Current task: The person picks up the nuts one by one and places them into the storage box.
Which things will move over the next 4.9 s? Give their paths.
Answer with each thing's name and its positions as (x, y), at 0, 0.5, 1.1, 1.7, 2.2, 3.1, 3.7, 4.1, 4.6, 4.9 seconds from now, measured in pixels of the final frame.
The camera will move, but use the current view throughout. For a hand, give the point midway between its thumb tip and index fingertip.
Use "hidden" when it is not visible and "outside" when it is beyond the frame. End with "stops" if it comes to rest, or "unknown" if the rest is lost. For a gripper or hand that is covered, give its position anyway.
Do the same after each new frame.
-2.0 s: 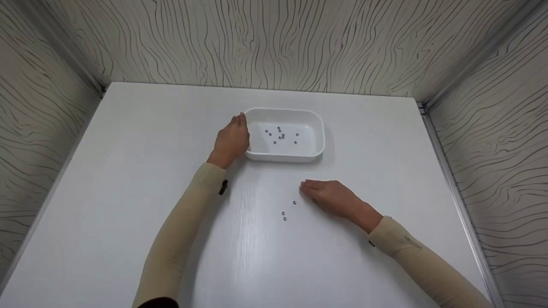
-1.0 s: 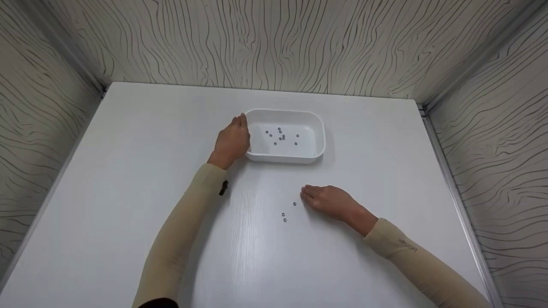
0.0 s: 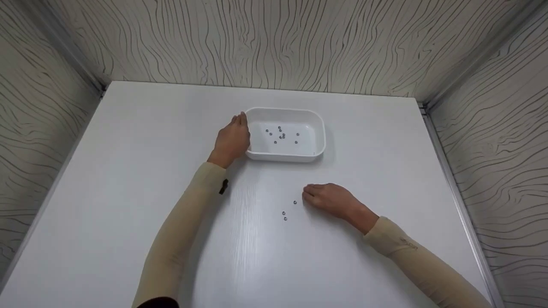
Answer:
small metal nut: hidden hidden hidden hidden (305, 154) (300, 122) (296, 128) (291, 141) stops
right hand: (317, 201) (317, 202) (314, 208) (310, 194) (316, 161) (311, 126) (304, 131) (305, 132) (305, 130) (304, 139)

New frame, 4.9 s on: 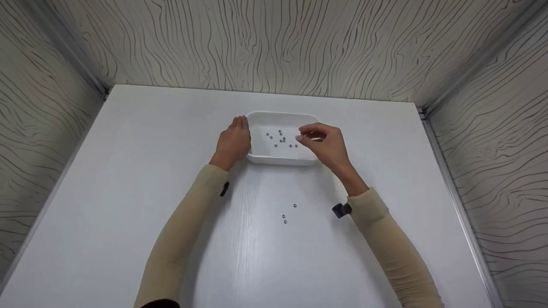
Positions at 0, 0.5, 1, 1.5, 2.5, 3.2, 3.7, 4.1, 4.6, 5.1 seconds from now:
right hand: (305, 142) (301, 175) (301, 204) (302, 217) (306, 218) (307, 218) (308, 215) (310, 209) (314, 196) (313, 175)

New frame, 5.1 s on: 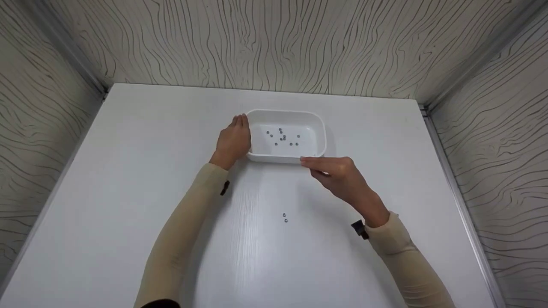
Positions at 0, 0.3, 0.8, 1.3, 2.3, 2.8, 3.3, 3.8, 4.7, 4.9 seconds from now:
right hand: (313, 174) (307, 157) (300, 136) (302, 127) (304, 130) (303, 125) (295, 135) (287, 168) (292, 230) (295, 230)

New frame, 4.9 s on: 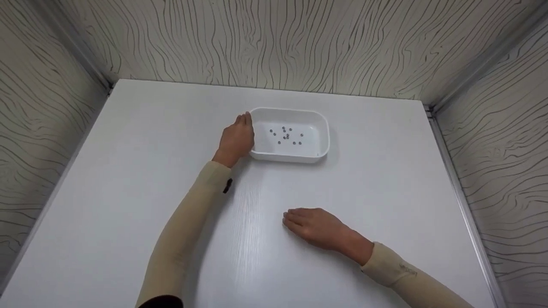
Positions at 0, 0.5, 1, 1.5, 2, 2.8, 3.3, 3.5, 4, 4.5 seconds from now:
right hand: (296, 229) (300, 231) (301, 230) (302, 231) (302, 227) (302, 204) (312, 175) (314, 163) (309, 136) (309, 127)

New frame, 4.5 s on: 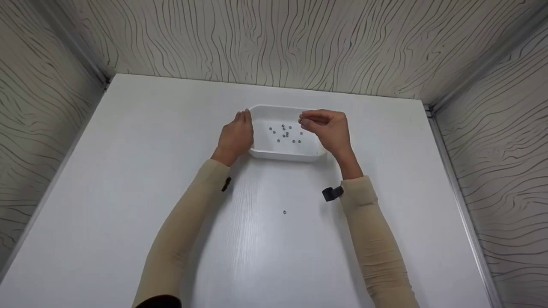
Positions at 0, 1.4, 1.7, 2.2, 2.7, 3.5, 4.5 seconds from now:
right hand: (309, 126) (311, 127) (312, 123) (313, 127) (308, 162) (295, 227) (296, 229)

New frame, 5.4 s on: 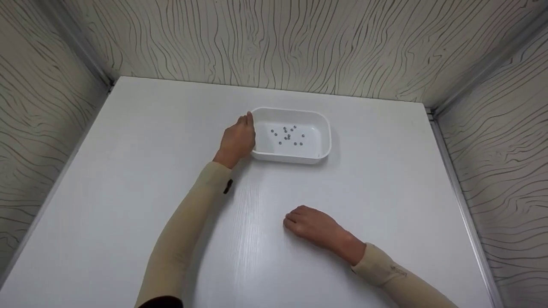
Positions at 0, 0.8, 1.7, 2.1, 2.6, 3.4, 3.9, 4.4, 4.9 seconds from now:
small metal nut: hidden hidden hidden hidden hidden (285, 158) (283, 135) (280, 129) (278, 135)
right hand: (300, 228) (302, 228) (297, 226) (294, 224) (296, 207) (295, 165) (292, 141) (289, 133) (287, 137)

